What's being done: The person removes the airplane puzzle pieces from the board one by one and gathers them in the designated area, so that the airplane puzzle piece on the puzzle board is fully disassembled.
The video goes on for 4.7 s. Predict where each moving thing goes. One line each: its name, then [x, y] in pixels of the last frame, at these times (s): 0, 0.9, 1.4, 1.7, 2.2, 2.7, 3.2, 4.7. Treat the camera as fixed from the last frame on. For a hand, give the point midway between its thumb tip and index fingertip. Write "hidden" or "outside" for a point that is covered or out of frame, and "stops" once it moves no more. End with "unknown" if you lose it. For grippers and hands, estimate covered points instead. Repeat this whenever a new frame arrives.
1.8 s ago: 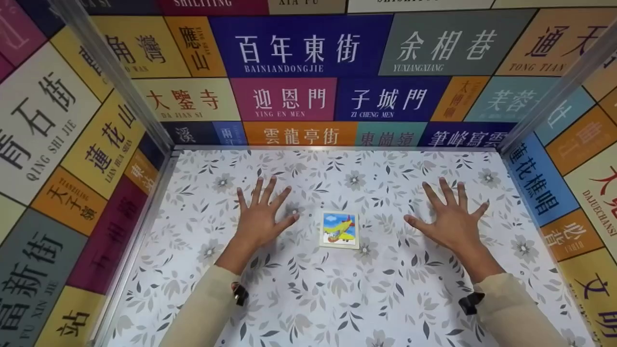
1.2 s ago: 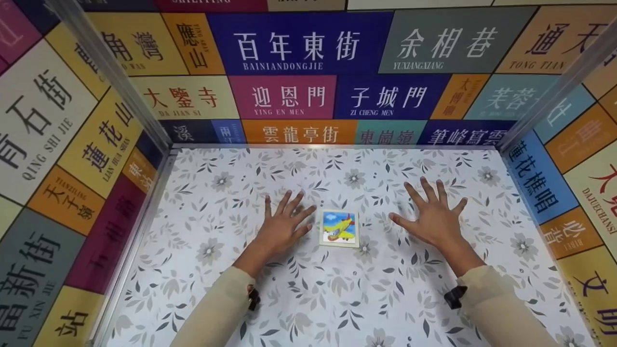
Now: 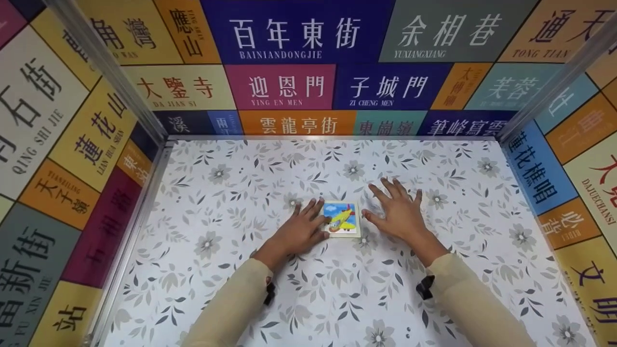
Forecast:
right hand: [372, 194] [350, 203] [339, 203] stops

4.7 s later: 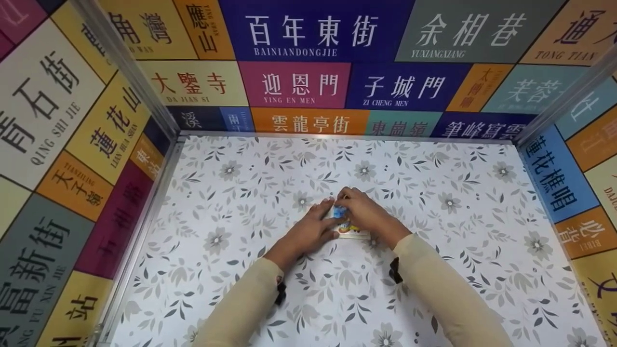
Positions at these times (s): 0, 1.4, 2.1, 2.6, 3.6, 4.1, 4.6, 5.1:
blue puzzle piece with cloud: [339, 209] [381, 212] [390, 210] [390, 210] hidden hidden [392, 209] [392, 209]
right hand: [345, 205] [389, 206] [398, 208] [398, 207] [376, 204] [359, 205] [351, 205] [351, 205]

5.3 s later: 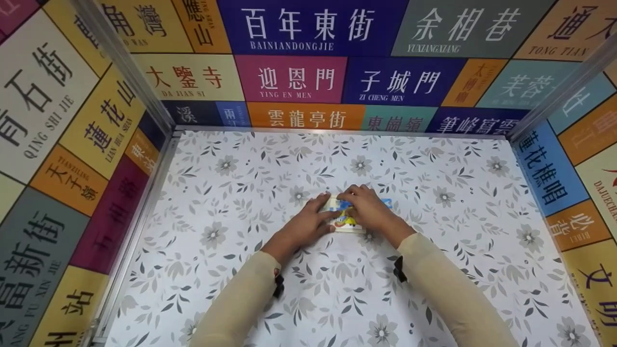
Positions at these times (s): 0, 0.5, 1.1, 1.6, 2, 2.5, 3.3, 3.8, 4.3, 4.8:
blue sky puzzle piece: [344, 204] [344, 204] [344, 204] [345, 204] [345, 203] [352, 201] [395, 200] [403, 202] stops
right hand: [347, 200] [347, 202] [347, 202] [347, 202] [347, 201] [355, 200] [397, 198] [407, 201] stops

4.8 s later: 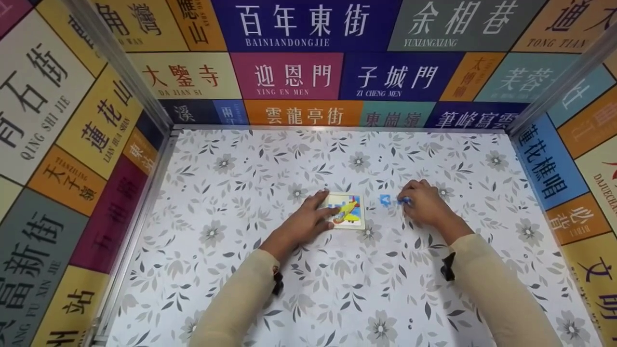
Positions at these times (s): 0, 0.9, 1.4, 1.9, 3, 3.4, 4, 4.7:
right hand: [406, 198] [383, 196] [364, 198] [359, 199] [359, 198] [358, 199] [360, 200] [365, 199]

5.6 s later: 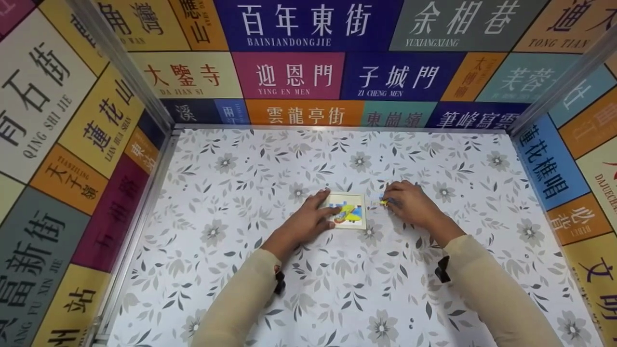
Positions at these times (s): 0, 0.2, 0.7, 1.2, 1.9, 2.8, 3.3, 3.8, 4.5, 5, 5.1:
puzzle piece with airplane nose: [385, 202] [391, 202] [405, 201] [415, 202] [421, 204] [422, 204] [422, 204] hidden hidden [421, 202] [421, 202]
right hand: [390, 198] [397, 198] [410, 196] [420, 198] [426, 200] [426, 200] [428, 198] [412, 197] [385, 201] [361, 207] [358, 207]

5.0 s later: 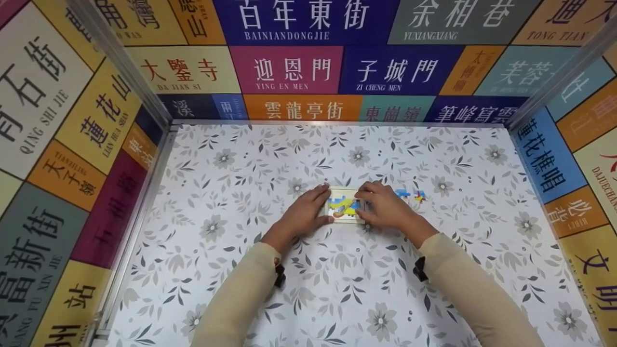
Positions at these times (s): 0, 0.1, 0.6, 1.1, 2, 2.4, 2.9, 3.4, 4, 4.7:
right hand: [360, 201] [357, 201] [342, 204] stops

